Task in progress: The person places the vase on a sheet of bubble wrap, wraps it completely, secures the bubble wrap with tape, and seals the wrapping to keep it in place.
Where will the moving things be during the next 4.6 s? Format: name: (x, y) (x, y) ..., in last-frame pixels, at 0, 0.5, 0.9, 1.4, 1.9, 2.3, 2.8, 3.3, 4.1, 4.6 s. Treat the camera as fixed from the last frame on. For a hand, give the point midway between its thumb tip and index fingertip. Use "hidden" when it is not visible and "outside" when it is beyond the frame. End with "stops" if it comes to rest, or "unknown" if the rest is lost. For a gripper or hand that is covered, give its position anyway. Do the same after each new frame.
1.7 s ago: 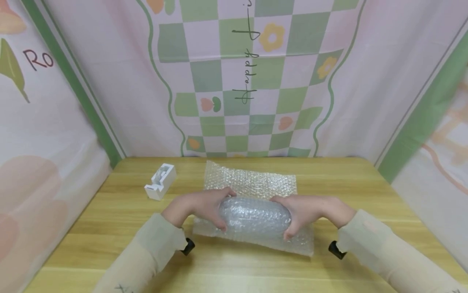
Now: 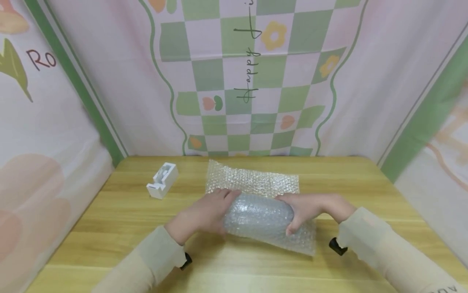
vase in clear bubble wrap: (258, 217) (258, 214) (255, 211) (253, 209) (254, 211) (254, 217) (254, 222) stops
right hand: (288, 220) (286, 206) (284, 208) (285, 206) (286, 209) (286, 214) (287, 219) stops

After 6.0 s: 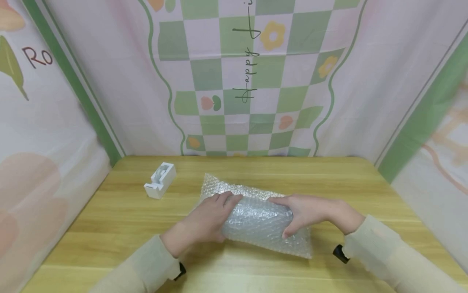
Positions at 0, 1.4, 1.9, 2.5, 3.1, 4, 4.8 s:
vase in clear bubble wrap: (255, 221) (252, 216) (253, 215) (253, 219) (253, 219) (251, 216) (250, 212)
left hand: (243, 217) (243, 213) (244, 212) (244, 214) (243, 214) (244, 211) (244, 205)
right hand: (284, 217) (280, 214) (281, 214) (282, 216) (281, 216) (277, 221) (275, 209)

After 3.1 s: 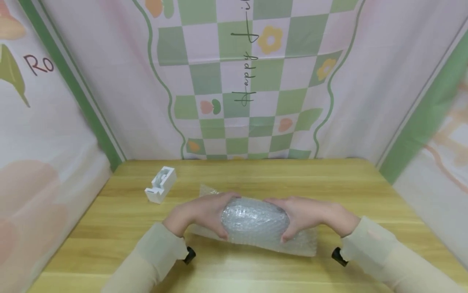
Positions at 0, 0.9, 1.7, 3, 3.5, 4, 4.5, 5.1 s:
vase in clear bubble wrap: (254, 222) (252, 219) (251, 215) (251, 212) (251, 214) (252, 217) stops
right hand: (282, 219) (278, 224) (276, 212) stops

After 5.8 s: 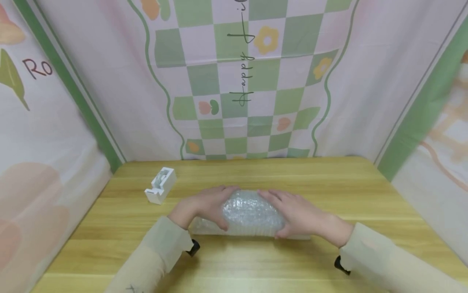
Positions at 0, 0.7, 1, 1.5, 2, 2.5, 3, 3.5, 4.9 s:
left hand: (244, 208) (243, 207) (243, 209) (244, 208) (246, 206) (247, 210) (247, 208) (246, 207) (245, 198)
right hand: (276, 213) (277, 210) (277, 211) (278, 211) (278, 209) (277, 207) (277, 207) (278, 206) (275, 204)

